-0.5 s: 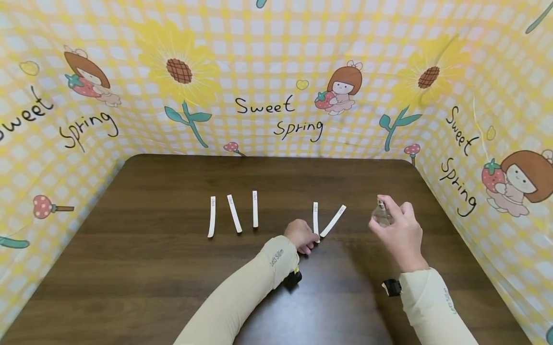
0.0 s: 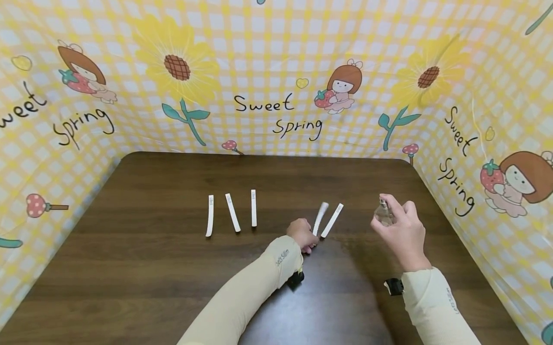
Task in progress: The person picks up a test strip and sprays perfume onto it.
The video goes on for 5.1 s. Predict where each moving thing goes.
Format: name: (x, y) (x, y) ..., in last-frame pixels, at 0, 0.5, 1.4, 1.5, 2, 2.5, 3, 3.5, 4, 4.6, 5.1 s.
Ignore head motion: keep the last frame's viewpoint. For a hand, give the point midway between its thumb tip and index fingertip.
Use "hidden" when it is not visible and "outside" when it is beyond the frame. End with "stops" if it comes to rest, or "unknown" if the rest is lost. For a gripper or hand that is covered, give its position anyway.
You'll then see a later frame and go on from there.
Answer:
clear glass perfume bottle: (384, 213) (380, 211) (356, 209) (351, 209) (327, 210) (313, 211) (316, 212) (327, 209) (333, 210) (341, 210) (347, 212)
white paper test strip: (320, 218) (326, 211) (292, 213) (285, 214) (254, 221) (256, 221) (258, 219) (258, 212) (263, 210) (271, 204) (274, 202)
left hand: (304, 237) (307, 231) (278, 232) (273, 233) (242, 240) (243, 242) (243, 239) (247, 232) (253, 228) (264, 219) (267, 217)
right hand: (369, 206) (366, 205) (341, 203) (336, 203) (314, 206) (299, 206) (301, 208) (312, 205) (319, 205) (327, 205) (334, 206)

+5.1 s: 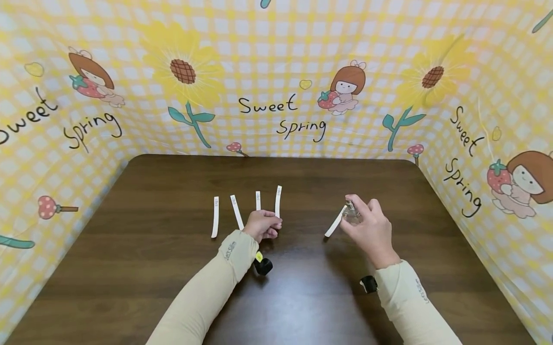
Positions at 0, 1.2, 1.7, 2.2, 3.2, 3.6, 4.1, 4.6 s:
clear glass perfume bottle: (351, 213) (369, 214) (372, 218) (381, 222) (356, 213) (330, 211) (332, 210) (358, 209)
white paper test strip: (335, 222) (335, 222) (339, 217) (340, 214) (294, 212) (278, 217) (273, 218) (222, 202)
left hand: (271, 218) (294, 220) (313, 233) (315, 235) (277, 226) (265, 229) (259, 230) (217, 219)
right hand: (338, 206) (353, 208) (358, 212) (365, 215) (340, 207) (316, 205) (318, 203) (338, 204)

